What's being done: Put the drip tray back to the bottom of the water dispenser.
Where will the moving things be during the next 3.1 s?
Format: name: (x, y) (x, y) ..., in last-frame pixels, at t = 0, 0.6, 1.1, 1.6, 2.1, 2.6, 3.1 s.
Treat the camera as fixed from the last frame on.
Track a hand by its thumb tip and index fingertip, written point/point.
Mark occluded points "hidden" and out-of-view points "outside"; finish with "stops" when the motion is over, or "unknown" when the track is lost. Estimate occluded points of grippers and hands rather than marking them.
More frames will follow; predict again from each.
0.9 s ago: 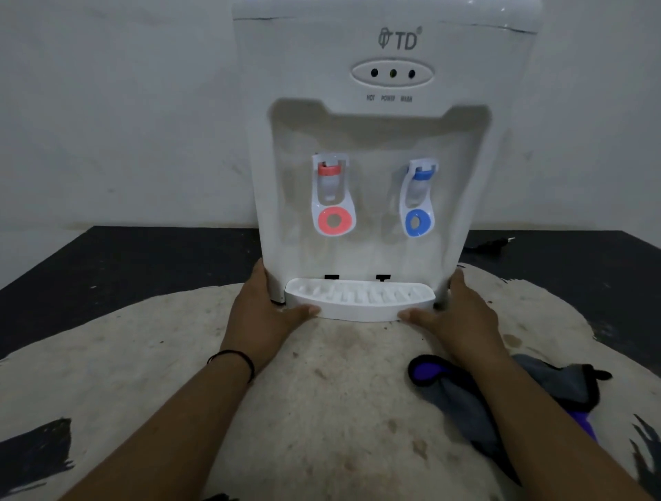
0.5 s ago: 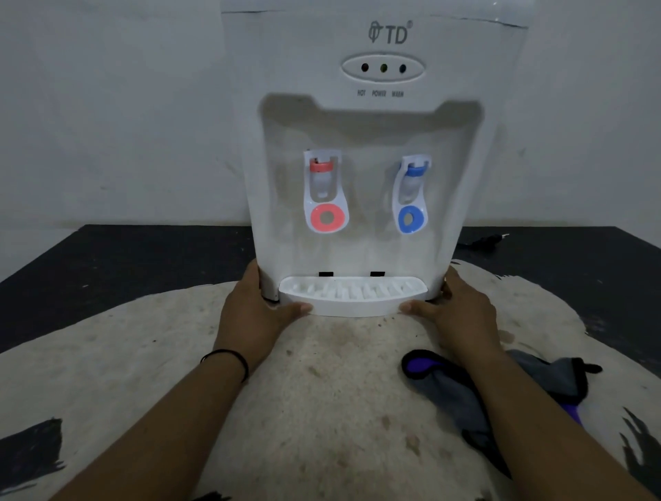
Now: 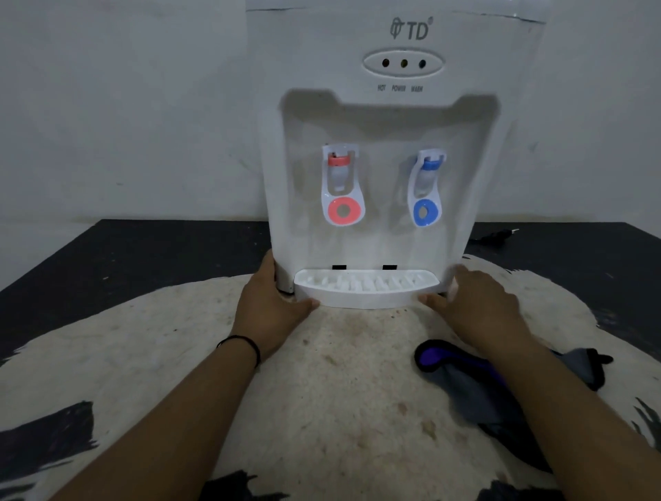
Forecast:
purple and gray cloth: (498, 393) (372, 366) (395, 357) (403, 363) (395, 360) (357, 374) (433, 418)
left hand: (322, 298)/(297, 251) (251, 280)/(252, 253) (249, 276)/(249, 253) (251, 277)/(248, 253) (250, 277)/(249, 255) (250, 276)/(251, 254) (262, 269)/(251, 242)
right hand: (418, 290)/(452, 269) (315, 256)/(320, 254) (293, 341)/(294, 328) (293, 307)/(295, 317) (275, 310)/(282, 303) (271, 305)/(278, 317) (398, 384)/(404, 368)

